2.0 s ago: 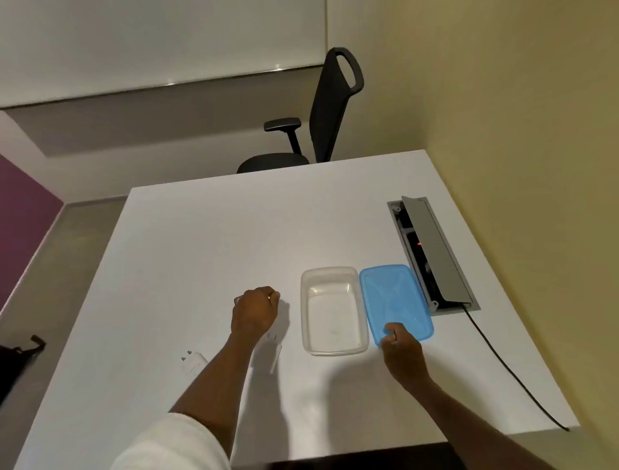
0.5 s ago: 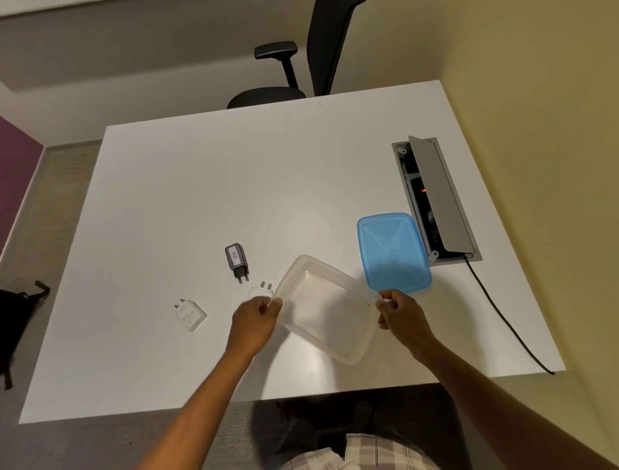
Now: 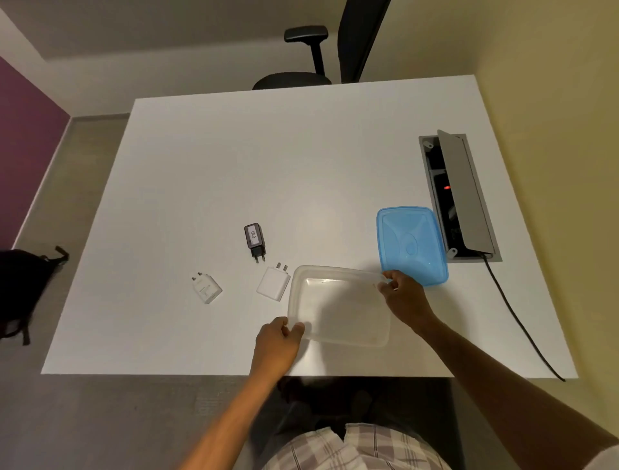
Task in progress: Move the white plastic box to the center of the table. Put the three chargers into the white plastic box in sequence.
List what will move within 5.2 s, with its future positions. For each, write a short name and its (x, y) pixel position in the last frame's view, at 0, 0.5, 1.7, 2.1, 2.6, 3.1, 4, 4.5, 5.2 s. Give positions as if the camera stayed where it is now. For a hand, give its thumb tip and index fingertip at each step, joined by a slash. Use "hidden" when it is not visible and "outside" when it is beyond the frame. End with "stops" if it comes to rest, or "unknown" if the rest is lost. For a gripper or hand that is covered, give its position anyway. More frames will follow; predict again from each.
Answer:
narrow white charger: (206, 288) (206, 288) (198, 291) (218, 291) (309, 294) (304, 300) stops
square white charger: (274, 282) (274, 282) (274, 282) (274, 282) (274, 282) (274, 282) hidden hidden (299, 302)
left hand: (299, 321)/(295, 335) (280, 323)/(280, 324) (207, 339)/(188, 316) (226, 320)/(209, 297) (239, 308)/(224, 286) stops
right hand: (380, 283)/(383, 275) (376, 280)/(386, 263) (214, 302)/(199, 276) (220, 310)/(223, 275) (302, 314)/(311, 278) (302, 316)/(307, 287) (251, 287)/(249, 255) (267, 295)/(261, 264) (291, 324)/(286, 278)

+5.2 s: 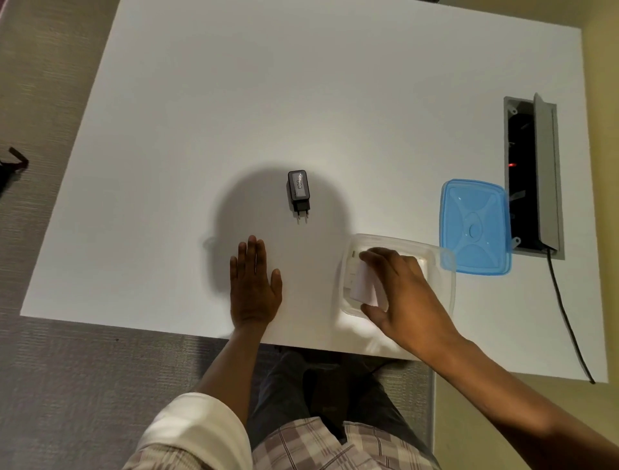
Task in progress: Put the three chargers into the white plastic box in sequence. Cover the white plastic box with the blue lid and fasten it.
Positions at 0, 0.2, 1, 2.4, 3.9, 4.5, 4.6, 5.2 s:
square white charger: (365, 281) (381, 283) stops
black charger: (299, 191) (299, 191) (299, 191) (347, 192) (407, 284) stops
left hand: (273, 272)/(255, 243) (273, 271)/(255, 244) (273, 272)/(255, 243) (273, 272)/(256, 245) (301, 250)/(302, 232) (435, 193)/(431, 201) (452, 195)/(447, 199) (478, 194)/(463, 174)
right hand: (362, 309)/(363, 254) (379, 309)/(381, 261) (377, 280)/(377, 253) (340, 204)/(359, 197) (436, 261)/(443, 261) (513, 280)/(511, 275) (516, 281)/(514, 276) (514, 268)/(510, 267)

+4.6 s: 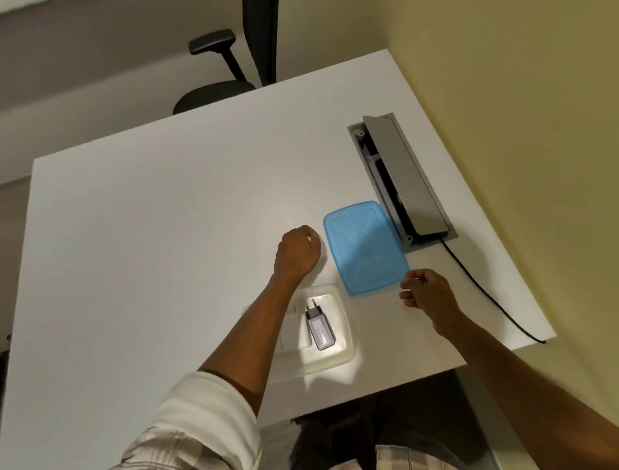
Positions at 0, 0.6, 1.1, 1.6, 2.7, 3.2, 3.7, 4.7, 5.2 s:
blue plastic lid: (366, 248) (367, 246) (353, 236) (321, 233) (294, 336) (295, 336) (294, 335) (298, 331) (299, 333)
left hand: (311, 237)/(314, 239) (344, 221)/(329, 207) (323, 209)/(313, 206) (263, 211)/(270, 214) (257, 350)/(237, 320) (269, 357)/(238, 329) (270, 357)/(238, 329) (238, 302)/(243, 316) (237, 305)/(241, 319)
right hand: (405, 282)/(406, 277) (407, 268)/(406, 267) (397, 250)/(394, 253) (374, 240)/(370, 249) (337, 355)/(342, 323) (329, 354)/(338, 327) (325, 341)/(334, 304) (329, 285)/(333, 288) (330, 284)/(332, 288)

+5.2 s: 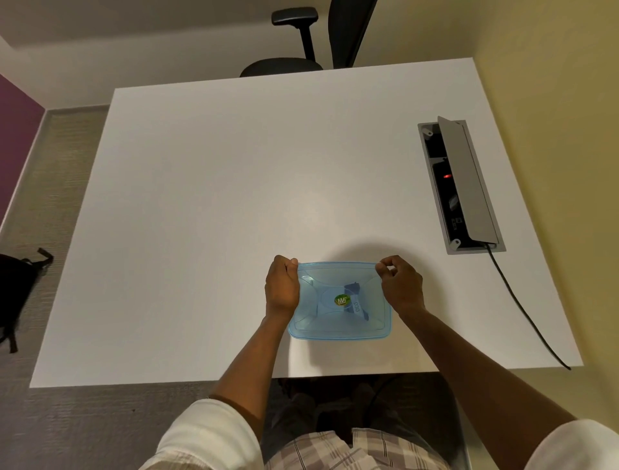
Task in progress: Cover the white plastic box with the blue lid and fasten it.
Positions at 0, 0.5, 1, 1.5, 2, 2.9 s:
translucent white plastic box: (340, 302) (340, 303) (341, 300) (342, 272) stops
blue plastic lid: (340, 300) (340, 300) (341, 298) (342, 269) stops
black charger: (355, 300) (355, 300) (356, 298) (357, 270) (358, 270) hidden
left hand: (290, 260)/(291, 274) (289, 262)/(291, 277) (299, 296)/(290, 300) (297, 270)/(293, 272) (298, 296)/(293, 294) (339, 264)/(319, 234)
right hand: (380, 263)/(380, 267) (379, 263)/(380, 266) (377, 287)/(387, 279) (377, 258)/(387, 249) (383, 287)/(391, 291) (344, 264)/(365, 234)

